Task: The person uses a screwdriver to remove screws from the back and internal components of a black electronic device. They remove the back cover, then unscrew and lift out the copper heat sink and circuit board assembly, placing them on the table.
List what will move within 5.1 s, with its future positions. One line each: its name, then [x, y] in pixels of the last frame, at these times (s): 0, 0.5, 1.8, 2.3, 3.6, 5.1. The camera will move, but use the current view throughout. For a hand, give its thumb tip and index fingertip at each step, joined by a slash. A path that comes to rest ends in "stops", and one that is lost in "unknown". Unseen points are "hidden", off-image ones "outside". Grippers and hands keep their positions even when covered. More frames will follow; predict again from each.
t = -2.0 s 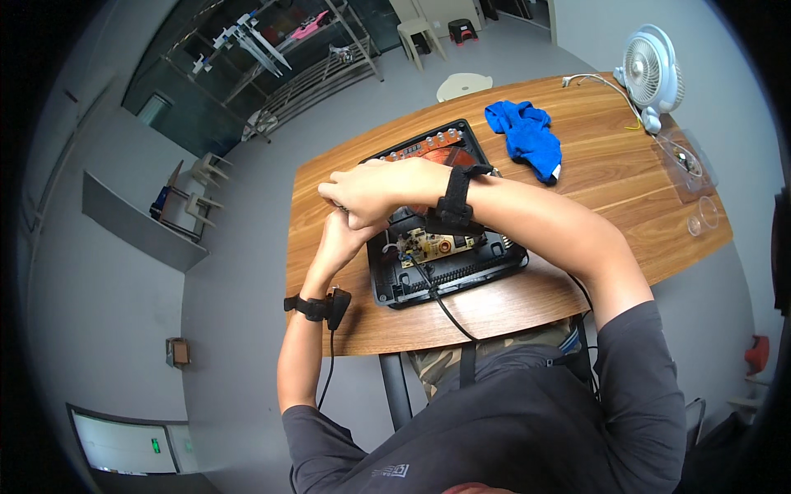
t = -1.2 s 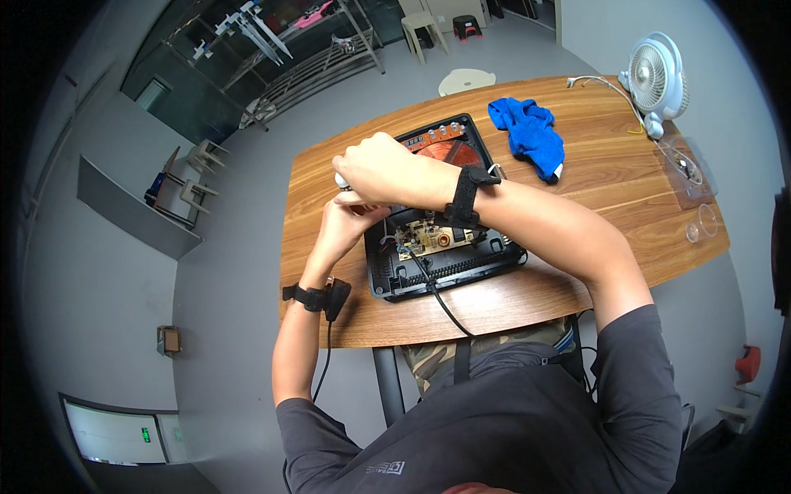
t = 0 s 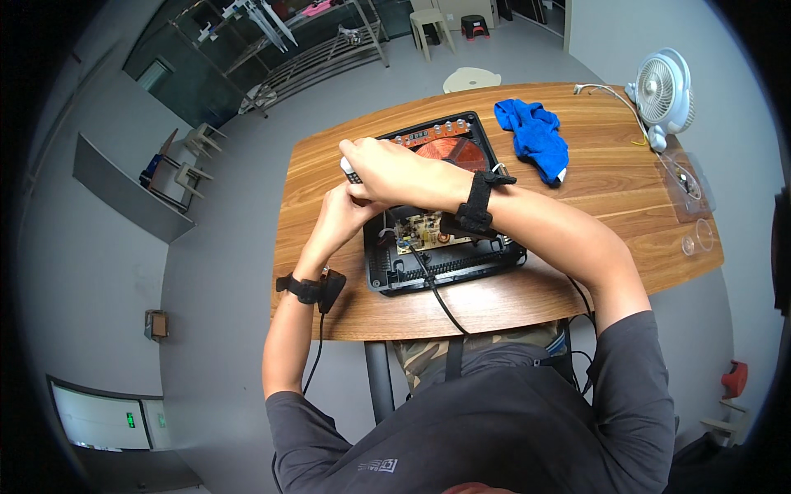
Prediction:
red and white screwdriver: [355, 182] [355, 176] [349, 184] [371, 204] [373, 213] [354, 209]
left hand: [383, 204]/[375, 200] [379, 205]/[374, 196] [329, 242]/[330, 241] [383, 234]/[379, 214] [390, 235]/[381, 221] [381, 227]/[377, 219]
right hand: [352, 188]/[354, 159] [350, 182]/[355, 153] [329, 181]/[345, 152] [357, 208]/[365, 176] [358, 227]/[363, 194] [348, 210]/[350, 194]

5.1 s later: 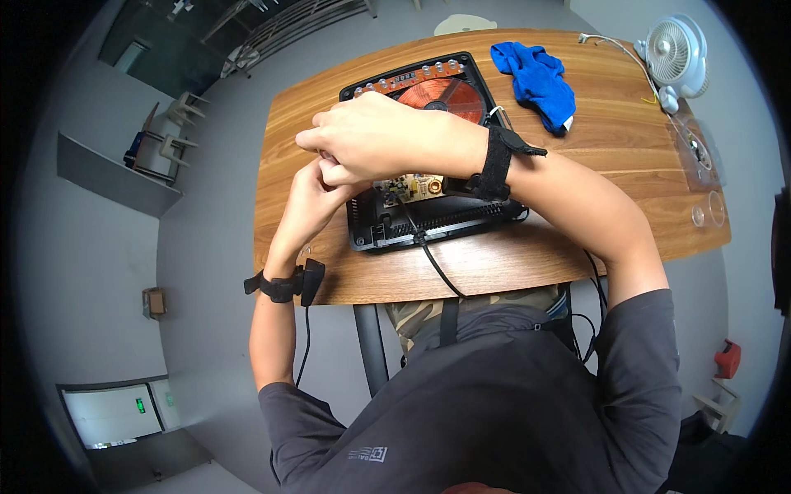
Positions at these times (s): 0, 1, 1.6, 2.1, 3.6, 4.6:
red and white screwdriver: [329, 161] [323, 170] [324, 165] [326, 166] [324, 164] [294, 142]
left hand: [362, 178]/[359, 171] [367, 186]/[363, 177] [362, 187]/[358, 176] [367, 183]/[359, 174] [362, 184]/[357, 173] [355, 194]/[352, 191]
right hand: [322, 162]/[324, 145] [308, 176]/[320, 142] [330, 172]/[327, 143] [334, 178]/[318, 147] [327, 168]/[320, 134] [300, 140]/[308, 99]

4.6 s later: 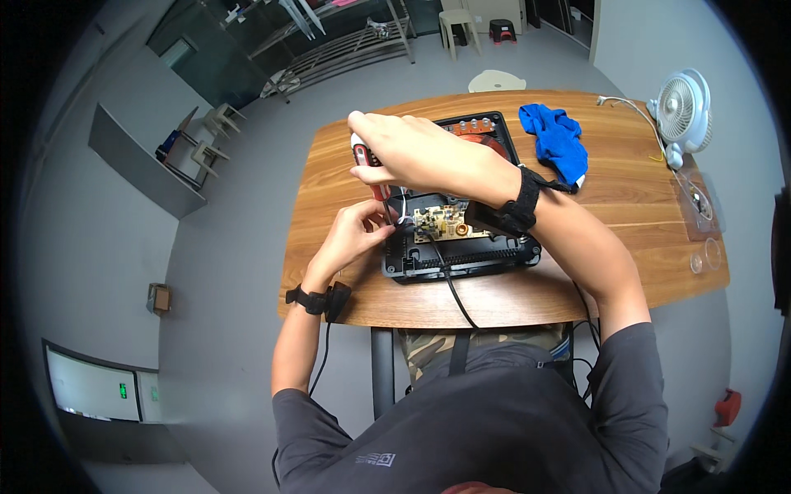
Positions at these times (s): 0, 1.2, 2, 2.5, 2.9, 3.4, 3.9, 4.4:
red and white screwdriver: [372, 170] [375, 176] [538, 183] [550, 218] [543, 225] [479, 242] stops
white ribbon cable: [404, 204] [404, 204] [404, 204] [404, 204] [404, 204] [404, 204] [394, 175] [393, 175]
left hand: [390, 227]/[387, 224] [345, 235]/[341, 234] [402, 227]/[402, 212] [415, 242]/[419, 217] [406, 234]/[411, 218] [409, 231]/[406, 224] [414, 226]/[410, 223] [414, 223]/[412, 221]
right hand: [357, 171]/[368, 138] [377, 166]/[393, 135] [540, 145]/[556, 129] [550, 194]/[562, 177] [542, 200]/[556, 184] [511, 185]/[509, 173] [454, 232]/[435, 228] [453, 232]/[438, 230]

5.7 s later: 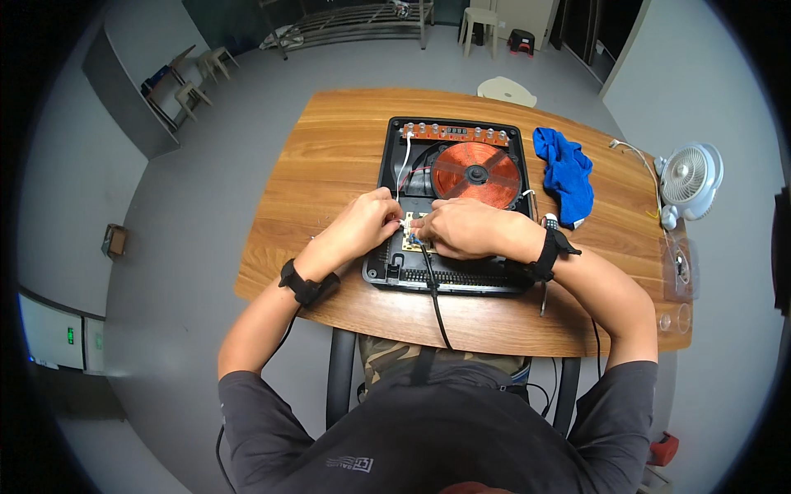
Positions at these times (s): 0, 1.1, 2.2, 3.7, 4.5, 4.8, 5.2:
copper coil and circuit board assembly: [463, 195] [463, 195] [466, 200] [477, 195] [482, 213] [491, 203] [462, 178]
left hand: [397, 223]/[396, 216] [392, 205]/[393, 199] [410, 259]/[425, 214] [414, 245]/[423, 207] [420, 265]/[430, 224] [429, 262]/[430, 214] [394, 253]/[380, 200]
right hand: [440, 244]/[422, 234] [435, 248]/[432, 241] [484, 191]/[481, 161] [515, 133]/[508, 146] [523, 150]/[513, 162] [536, 136]/[523, 147] [519, 105]/[502, 115]

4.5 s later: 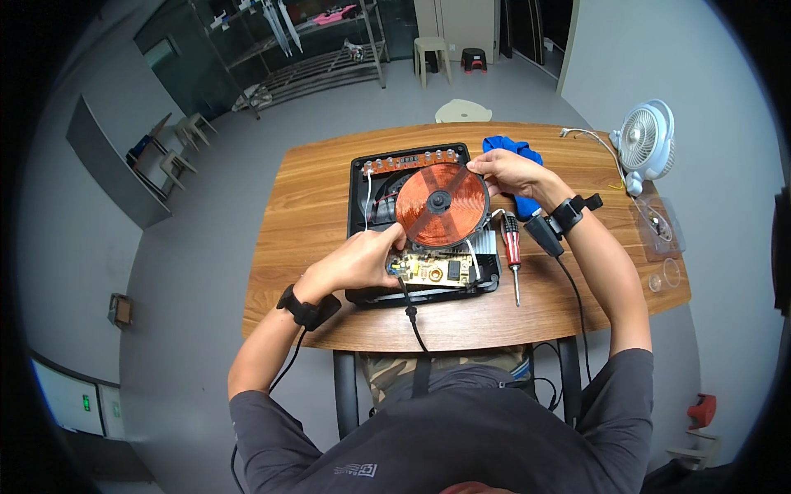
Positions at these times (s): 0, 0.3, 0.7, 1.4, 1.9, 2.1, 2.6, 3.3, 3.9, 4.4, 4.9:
copper coil and circuit board assembly: [439, 225] [440, 213] [406, 197] [288, 238] [291, 266] [295, 271] stops
left hand: [396, 282]/[397, 245] [401, 276]/[392, 235] [368, 273]/[348, 231] [269, 305]/[251, 281] [282, 322]/[264, 296] [286, 323]/[269, 289] [285, 326]/[274, 285] [284, 329]/[280, 279] [263, 308]/[278, 274] [371, 233]/[380, 218] [411, 199]/[418, 183]
right hand: [469, 162]/[464, 175] [474, 147]/[466, 159] [449, 124]/[438, 137] [310, 167]/[308, 183] [304, 206]/[306, 219] [307, 210]/[309, 225] [311, 220]/[314, 233] [314, 240]/[325, 244] [352, 186]/[357, 187] [501, 190]/[512, 191] [498, 227]/[517, 215]

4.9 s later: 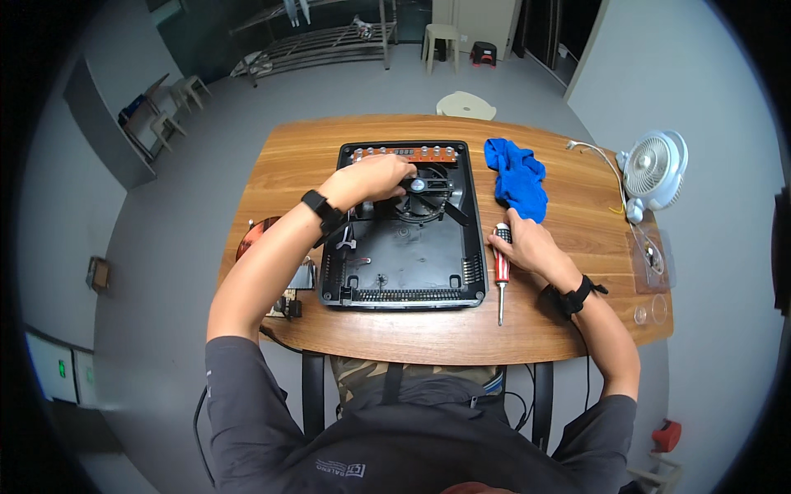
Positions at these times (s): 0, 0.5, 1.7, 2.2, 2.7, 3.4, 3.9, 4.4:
red and white screwdriver: [502, 266] [492, 261] [426, 130] [426, 131] [466, 133] [462, 123] [476, 122] [481, 123]
right hand: [489, 236]/[510, 226] [490, 236]/[506, 232] [455, 132]/[470, 112] [438, 121]/[468, 118] [447, 128]/[461, 124] [431, 125]/[446, 121] [445, 123]/[454, 110] [444, 124]/[459, 117]

